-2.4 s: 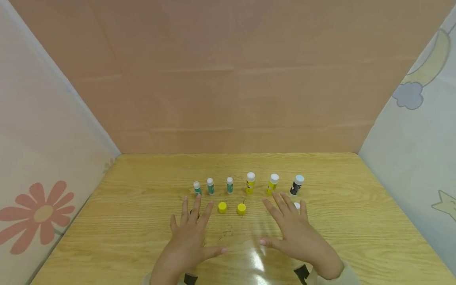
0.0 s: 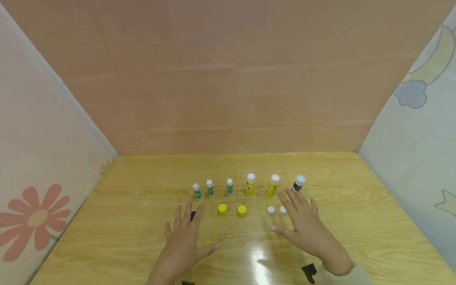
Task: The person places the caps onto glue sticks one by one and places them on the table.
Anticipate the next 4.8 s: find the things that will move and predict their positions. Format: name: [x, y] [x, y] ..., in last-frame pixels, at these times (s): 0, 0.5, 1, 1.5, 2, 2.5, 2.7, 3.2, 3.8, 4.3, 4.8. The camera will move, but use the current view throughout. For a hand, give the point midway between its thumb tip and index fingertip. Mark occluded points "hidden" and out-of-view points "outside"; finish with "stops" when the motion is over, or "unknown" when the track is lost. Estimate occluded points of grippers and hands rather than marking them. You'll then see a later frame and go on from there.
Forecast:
right hand: [278, 211] [281, 209] [285, 208] [289, 206] [293, 205] [294, 203] [294, 202] [297, 202] [298, 201] [299, 201] [302, 200]

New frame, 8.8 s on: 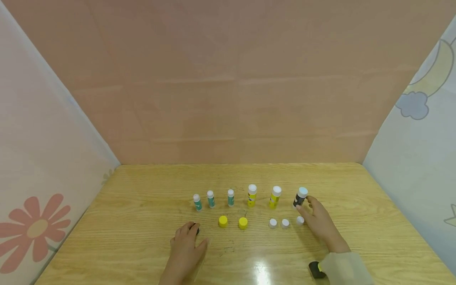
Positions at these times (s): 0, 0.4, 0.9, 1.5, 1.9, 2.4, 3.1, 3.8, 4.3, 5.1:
left hand: [207, 236] [207, 235] [206, 232] [206, 233] [205, 235] [205, 236] [205, 239] [201, 228] [200, 230] [200, 231]

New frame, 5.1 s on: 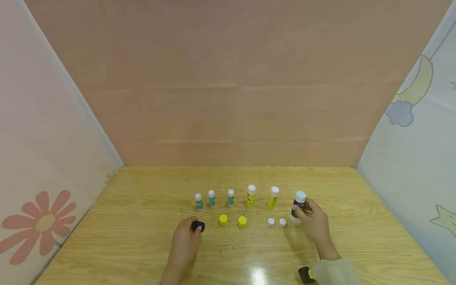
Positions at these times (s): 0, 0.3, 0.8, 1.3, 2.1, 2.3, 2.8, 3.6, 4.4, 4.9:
dark navy glue stick: [299, 204] [298, 206] [298, 208] [296, 208] [294, 210] [292, 210] [291, 211] [285, 215] [279, 216] [277, 216]
dark navy cap: [198, 226] [200, 226] [204, 226] [207, 226] [212, 226] [213, 226] [215, 225] stops
left hand: [201, 227] [203, 227] [206, 227] [209, 226] [214, 226] [214, 226] [217, 225] stops
right hand: [302, 205] [303, 207] [303, 209] [301, 210] [297, 213] [295, 213] [295, 215] [287, 218] [281, 221] [279, 220]

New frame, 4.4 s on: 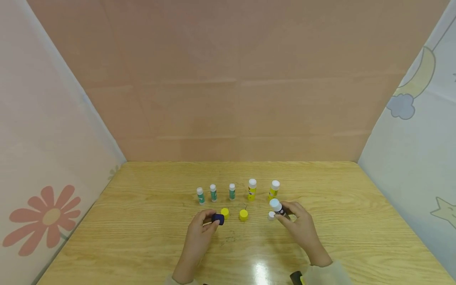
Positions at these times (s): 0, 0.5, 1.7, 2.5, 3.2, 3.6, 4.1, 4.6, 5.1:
dark navy glue stick: [279, 209] [277, 209] [268, 214] [262, 216] [261, 217] [259, 218] [258, 220] stops
dark navy cap: [218, 219] [219, 218] [221, 220] [223, 219] [225, 220] [226, 220] stops
left hand: [221, 220] [222, 220] [223, 220] [225, 219] [228, 221] [229, 220] stops
right hand: [282, 214] [280, 214] [268, 217] [263, 220] [262, 222] [260, 222] [258, 225] stops

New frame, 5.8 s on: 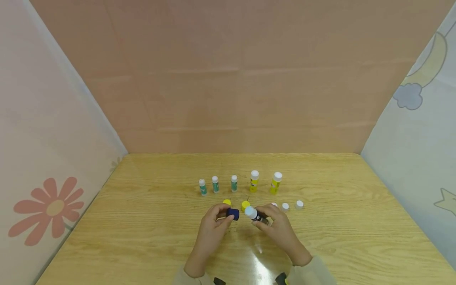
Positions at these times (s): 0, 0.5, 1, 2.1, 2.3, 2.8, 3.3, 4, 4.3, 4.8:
dark navy glue stick: [256, 216] [255, 217] [254, 219] [254, 221] [254, 221] [254, 222] stops
left hand: [236, 214] [237, 215] [239, 215] [241, 216] [242, 217] [243, 217] [243, 218] stops
right hand: [257, 221] [255, 222] [254, 223] [252, 224] [252, 225] [253, 227] stops

